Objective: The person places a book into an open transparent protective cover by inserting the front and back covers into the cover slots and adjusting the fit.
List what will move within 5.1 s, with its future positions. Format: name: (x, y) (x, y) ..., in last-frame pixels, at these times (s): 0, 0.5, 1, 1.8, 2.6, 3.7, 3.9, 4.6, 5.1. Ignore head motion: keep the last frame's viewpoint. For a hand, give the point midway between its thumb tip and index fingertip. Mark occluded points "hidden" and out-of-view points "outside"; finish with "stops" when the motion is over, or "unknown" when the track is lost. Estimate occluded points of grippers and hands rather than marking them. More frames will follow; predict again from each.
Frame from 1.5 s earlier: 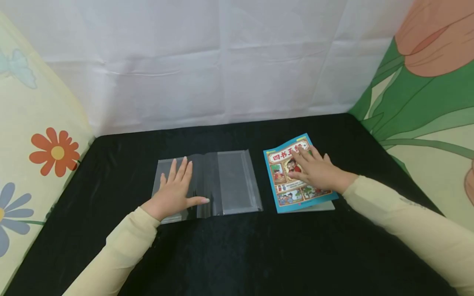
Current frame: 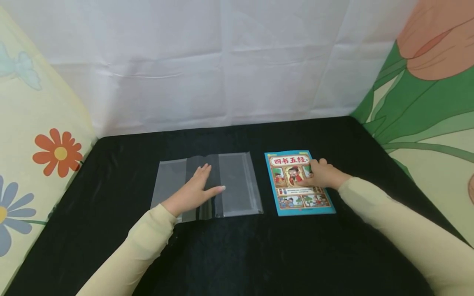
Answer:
blue illustrated paperback book: (298, 183) (299, 182) (299, 182) (299, 183) (299, 181) (299, 179) (299, 177) (295, 176) (287, 176)
left hand: (226, 177) (240, 179) (263, 181) (278, 187) (292, 190) (291, 184) (289, 183) (282, 182) (274, 182)
right hand: (315, 174) (320, 174) (321, 175) (320, 175) (319, 177) (323, 169) (322, 168) (320, 166) (312, 166)

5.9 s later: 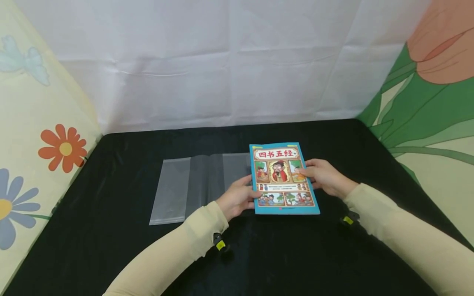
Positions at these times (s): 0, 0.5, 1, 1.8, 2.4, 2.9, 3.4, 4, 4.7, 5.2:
blue illustrated paperback book: (283, 178) (280, 178) (280, 178) (273, 179) (269, 180) (265, 181) (261, 181) (256, 181) (251, 180) (247, 181)
left hand: (269, 182) (266, 182) (266, 182) (259, 184) (255, 185) (251, 186) (248, 186) (243, 187) (238, 187) (235, 187)
right hand: (310, 167) (306, 167) (307, 168) (299, 169) (295, 170) (291, 170) (287, 171) (282, 170) (277, 168) (274, 168)

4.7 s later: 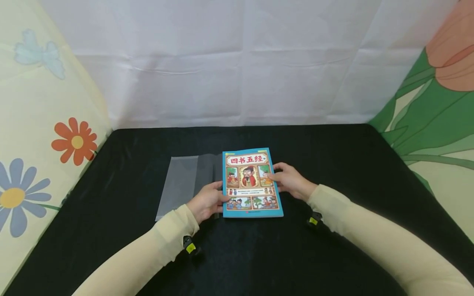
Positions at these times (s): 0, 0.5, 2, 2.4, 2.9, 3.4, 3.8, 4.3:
blue illustrated paperback book: (251, 182) (248, 182) (241, 183) stops
left hand: (238, 188) (235, 187) (227, 189) (227, 190) (217, 182) (194, 175) (191, 186) (194, 190)
right hand: (279, 171) (276, 171) (267, 174) stops

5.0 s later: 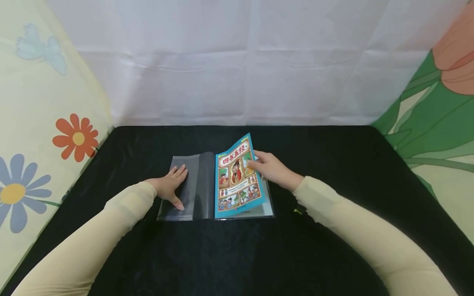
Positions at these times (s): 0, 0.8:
right hand: (256, 157) (231, 151)

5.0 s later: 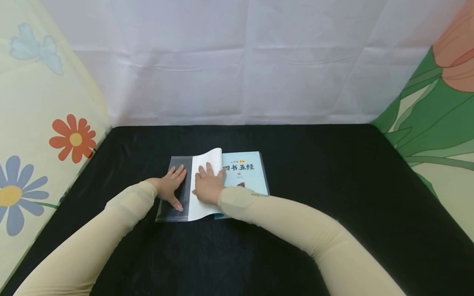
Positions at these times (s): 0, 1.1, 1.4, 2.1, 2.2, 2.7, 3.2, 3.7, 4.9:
blue illustrated paperback book: (230, 184) (227, 184) (226, 184) (223, 185) (223, 185) (223, 185) (222, 184) stops
right hand: (204, 183) (206, 174) (205, 176) (217, 173) (217, 176) (213, 180) stops

